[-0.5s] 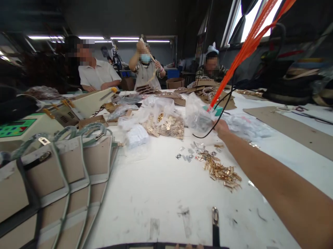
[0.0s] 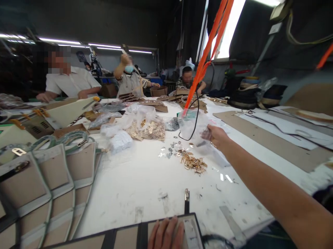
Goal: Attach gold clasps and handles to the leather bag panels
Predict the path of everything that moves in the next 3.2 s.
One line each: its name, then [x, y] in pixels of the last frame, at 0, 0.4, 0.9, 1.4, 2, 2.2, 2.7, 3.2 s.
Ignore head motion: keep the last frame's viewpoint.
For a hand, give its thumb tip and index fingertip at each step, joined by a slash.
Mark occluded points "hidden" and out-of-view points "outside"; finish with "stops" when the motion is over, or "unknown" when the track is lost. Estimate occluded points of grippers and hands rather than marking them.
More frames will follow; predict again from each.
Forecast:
clear plastic bag: [196, 129] [227, 142] [232, 153] [224, 153] [234, 143] [229, 158] [226, 156] [233, 148]
right hand: [210, 126]/[210, 128] [240, 147]/[241, 150] [256, 161]/[258, 158] [233, 171]/[229, 169] [243, 156]/[242, 155] [240, 165]/[240, 164] [232, 175]/[228, 167] [244, 152]/[241, 152]

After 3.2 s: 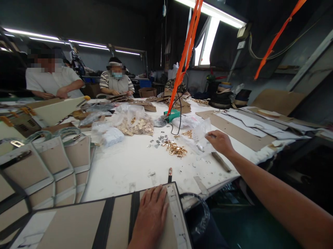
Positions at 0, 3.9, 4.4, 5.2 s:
beige bag panel with black stripes and handles: [109, 223] outside outside outside

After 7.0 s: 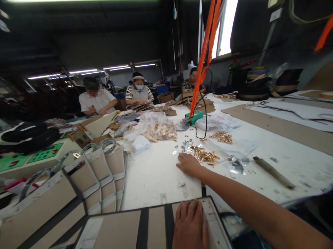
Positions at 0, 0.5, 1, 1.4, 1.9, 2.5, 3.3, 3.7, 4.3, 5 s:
beige bag panel with black stripes and handles: [148, 230] [147, 238] [149, 233] [152, 230] [152, 234] outside outside outside outside outside
small silver backing plate: hidden hidden hidden [250, 174] [255, 170] [207, 205] [204, 210] [205, 214] [207, 208] [205, 209]
left hand: [204, 221]/[203, 204] [204, 221]/[204, 204] [203, 219]/[204, 203] [203, 219]/[204, 202] [205, 219]/[206, 203] [209, 225]/[210, 209] [202, 226]/[204, 206] [205, 229]/[206, 209] [209, 228]/[206, 208] [206, 230]/[206, 210]
right hand: [178, 164]/[178, 157] [207, 181]/[205, 175] [238, 181]/[233, 173] [248, 173]/[244, 171] [250, 168]/[247, 169] [212, 207]/[210, 211] [207, 206]/[205, 211] [208, 206]/[208, 212] [210, 207]/[212, 212] [209, 207]/[208, 209]

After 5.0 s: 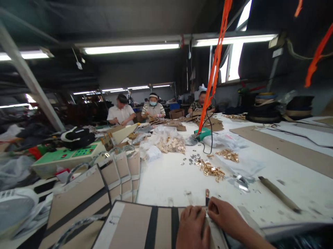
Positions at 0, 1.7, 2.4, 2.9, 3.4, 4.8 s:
beige bag panel with black stripes and handles: [155, 230] [153, 238] [156, 232] [157, 236] [160, 247] outside
small silver backing plate: hidden hidden [184, 161] [183, 162] [186, 163] [219, 236]
left hand: [207, 229]/[208, 213] [211, 232]/[209, 214] [205, 224]/[209, 210] [206, 226]/[208, 210] [212, 227]/[209, 208] [214, 230]/[210, 212]

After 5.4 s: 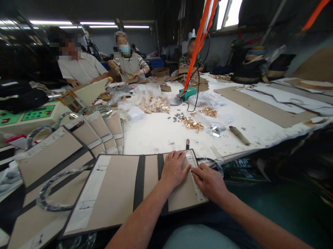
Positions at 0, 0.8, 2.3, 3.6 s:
flat metal hand tool with wrapped handle: [239, 136] [237, 131] [192, 139] [179, 146]
right hand: [195, 173]/[192, 171] [233, 132]/[237, 130] [185, 137]/[190, 144] [171, 145]/[179, 151]

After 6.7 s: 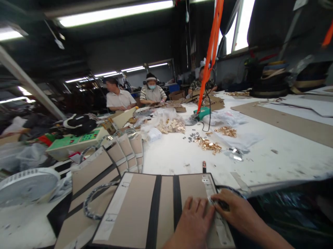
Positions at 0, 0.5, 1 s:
flat metal hand tool with wrapped handle: [223, 205] [221, 201] [220, 198]
beige bag panel with black stripes and handles: [158, 211] [159, 196] [160, 184]

